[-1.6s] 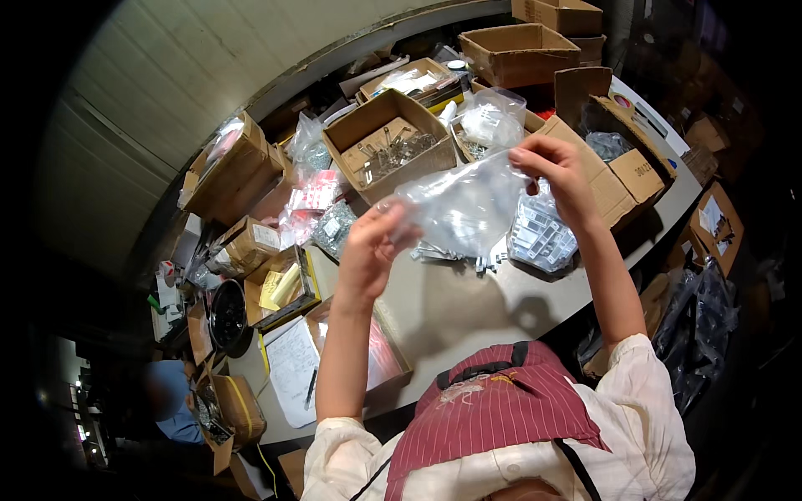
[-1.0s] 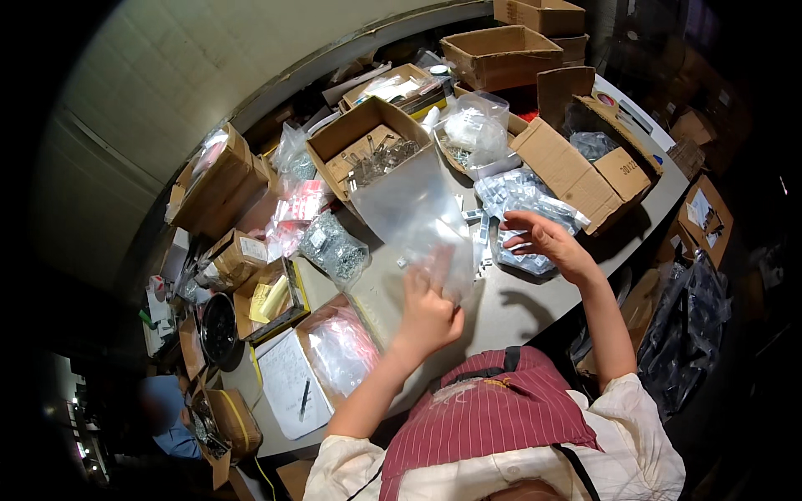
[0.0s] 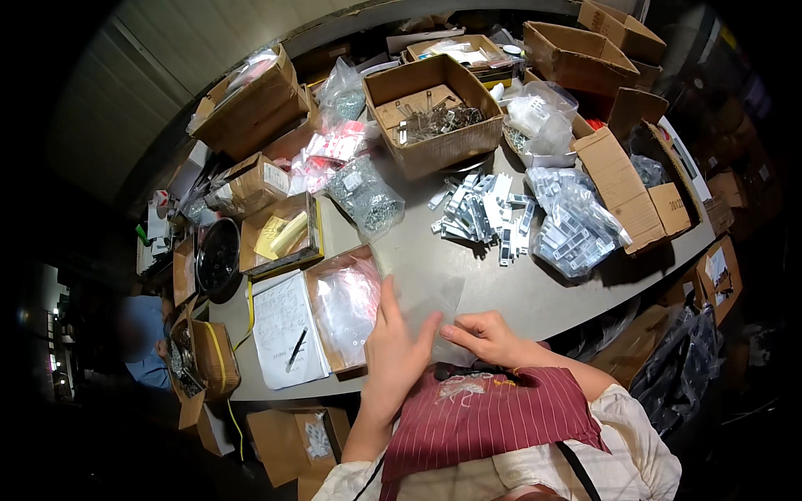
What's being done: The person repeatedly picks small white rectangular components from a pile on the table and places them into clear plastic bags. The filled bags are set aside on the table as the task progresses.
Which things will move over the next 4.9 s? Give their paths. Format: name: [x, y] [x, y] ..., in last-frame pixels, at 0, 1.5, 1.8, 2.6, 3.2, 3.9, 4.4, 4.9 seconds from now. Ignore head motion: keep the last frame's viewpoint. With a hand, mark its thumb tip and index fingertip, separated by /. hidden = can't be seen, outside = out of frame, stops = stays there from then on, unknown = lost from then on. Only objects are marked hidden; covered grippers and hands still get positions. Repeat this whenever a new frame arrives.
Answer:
white rectangular slotted component: hidden [479, 302] [479, 305] [478, 311] [475, 316] [482, 321] [480, 325] [465, 309]
left hand: [427, 321]/[392, 284] [481, 301]/[484, 295] [479, 299]/[484, 300] [476, 306]/[485, 306] [478, 311]/[488, 314] [484, 318]/[489, 306] [480, 311]/[485, 314] [461, 294]/[473, 293]
right hand: [450, 332]/[466, 340] [486, 283]/[486, 281] [488, 284]/[484, 279] [499, 283]/[495, 280] [494, 297]/[495, 296] [495, 305]/[499, 305] [495, 307]/[496, 310] [508, 298]/[504, 301]

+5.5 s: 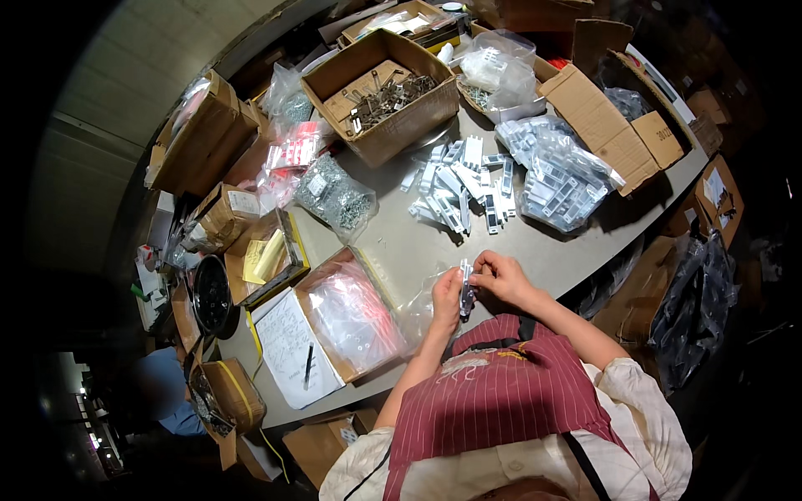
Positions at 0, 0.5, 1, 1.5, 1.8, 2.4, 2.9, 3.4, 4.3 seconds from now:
white rectangular slotted component: [464, 288] [460, 281] [465, 278] [470, 277] [465, 275] [466, 270] [466, 266] [460, 269] [488, 264]
white rectangular slotted component: [469, 291] [470, 289] [483, 263] stops
left hand: [457, 271]/[470, 274] [450, 268]/[466, 272] [455, 267]/[463, 271] [459, 267]/[469, 278] [454, 266]/[468, 275] [463, 269]/[463, 267] [461, 263]/[462, 265] [450, 263]/[456, 265] [481, 270]/[482, 266]
right hand: [472, 277]/[478, 270] [480, 272]/[483, 271] [471, 285]/[481, 286] [470, 286]/[480, 291] [468, 287]/[479, 292] [474, 286]/[488, 292] [476, 282]/[498, 288] [491, 260]/[497, 266] [512, 255]/[510, 264]

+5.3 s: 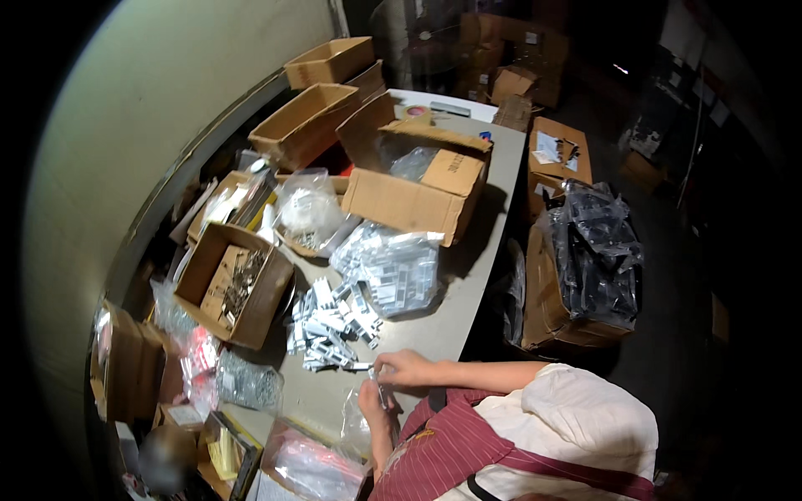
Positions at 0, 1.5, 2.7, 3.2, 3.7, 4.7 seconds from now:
white rectangular slotted component: [378, 388] [378, 382] [371, 342] hidden hidden hidden
left hand: [370, 381]/[381, 384] [366, 380]/[379, 380] [368, 347]/[374, 348] [371, 334]/[380, 337] [373, 345]/[379, 346] [368, 356]/[377, 358]
right hand: [378, 379]/[378, 369] [386, 389]/[391, 387] [388, 356]/[389, 349] [378, 352]/[375, 344] [387, 354]/[378, 348] [397, 359]/[389, 350]

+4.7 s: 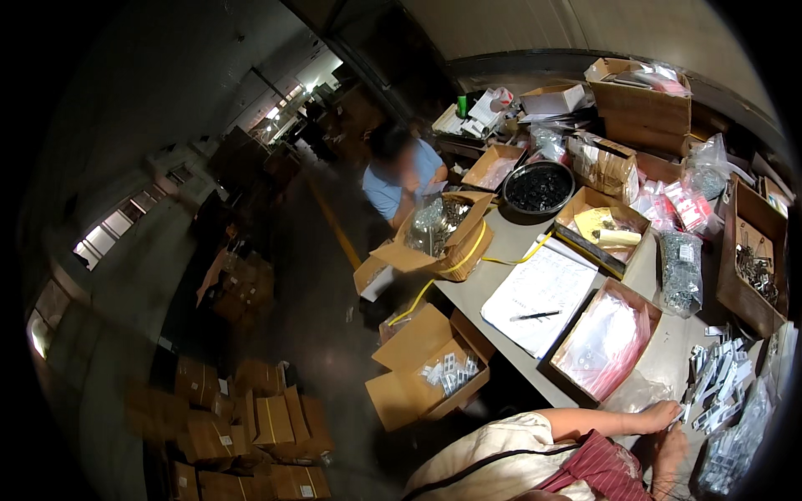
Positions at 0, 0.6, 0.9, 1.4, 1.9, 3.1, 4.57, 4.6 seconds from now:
large clear plastic bag: [637, 393] [637, 393] [637, 393] [637, 393] [637, 393] [653, 413] [640, 358] [643, 356]
white rectangular slotted component: hidden [671, 405] [667, 415] [665, 413] [671, 368] hidden [645, 394] [645, 394]
left hand: [678, 406]/[671, 413] [679, 392]/[677, 408] [680, 402]/[674, 415] [673, 402]/[668, 410] [672, 365]/[676, 374] [606, 419]/[616, 417] [600, 352]/[620, 337] [607, 359]/[626, 350]
right hand: [665, 436]/[675, 429] [676, 444]/[672, 442] [679, 423]/[673, 424] [669, 420]/[669, 425] [691, 441]/[685, 441] [692, 420]/[693, 423] [676, 411]/[681, 415] [674, 412]/[679, 414]

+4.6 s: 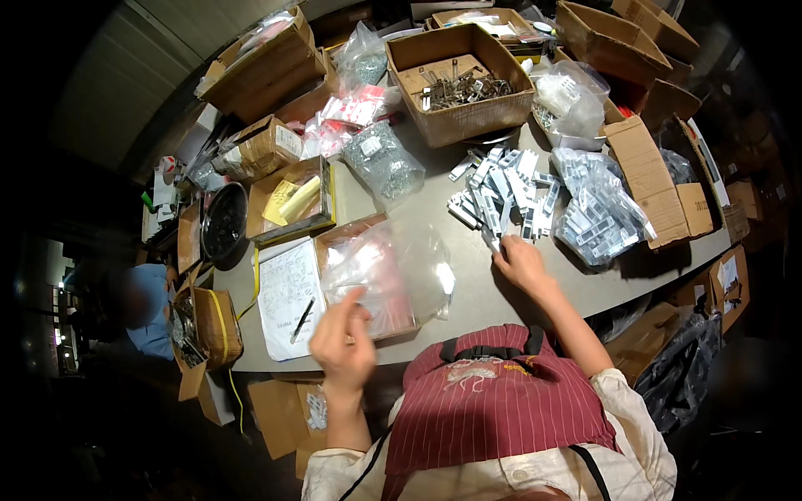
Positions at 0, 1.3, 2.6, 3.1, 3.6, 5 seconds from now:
white rectangular slotted component: [494, 244] [501, 265] [461, 285] [436, 305] [463, 293] [489, 298]
small clear bag of white components: hidden [306, 413] [287, 400] [418, 317] [447, 300] [472, 306]
left hand: [353, 315]/[359, 292] [367, 384]/[374, 382] [299, 396]/[297, 384] [423, 321]/[427, 301] [461, 303]/[461, 282] [471, 312]/[477, 285]
right hand: [496, 255]/[504, 250] [503, 273]/[507, 271] [468, 307]/[463, 291] [442, 316]/[439, 294] [491, 325]/[464, 258] [509, 330]/[478, 257]

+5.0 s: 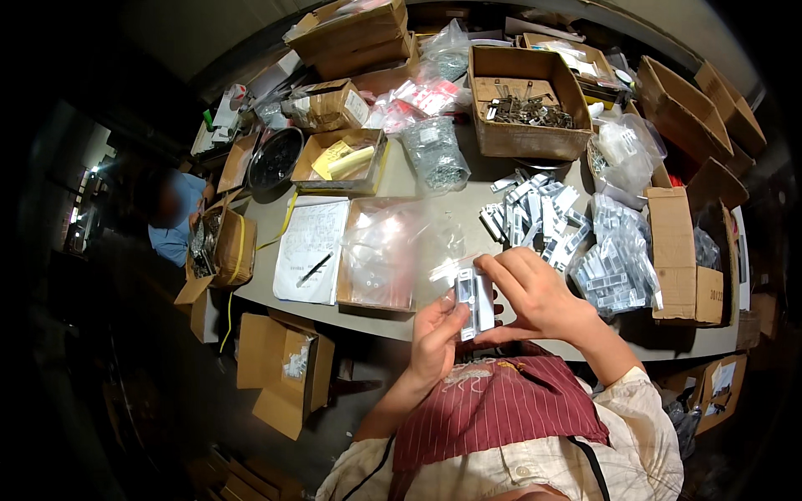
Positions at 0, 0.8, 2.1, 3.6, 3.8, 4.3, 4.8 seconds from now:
white rectangular slotted component: [484, 301] [474, 285] [481, 304] [475, 295] [474, 280] [486, 274] [480, 260]
small clear bag of white components: [465, 301] [459, 285] [465, 300] [456, 292] [445, 298] [293, 328] [292, 359]
left hand: [463, 307]/[478, 286] [476, 287]/[478, 273] [475, 316]/[483, 289] [469, 306]/[475, 288] [451, 301]/[461, 286] [290, 328]/[294, 321] [271, 360]/[277, 356]
right hand: [491, 336]/[485, 259] [488, 320]/[479, 251] [482, 339]/[488, 267] [472, 327]/[473, 259] [471, 308]/[472, 250] [483, 273]/[486, 252] [497, 244]/[497, 225]

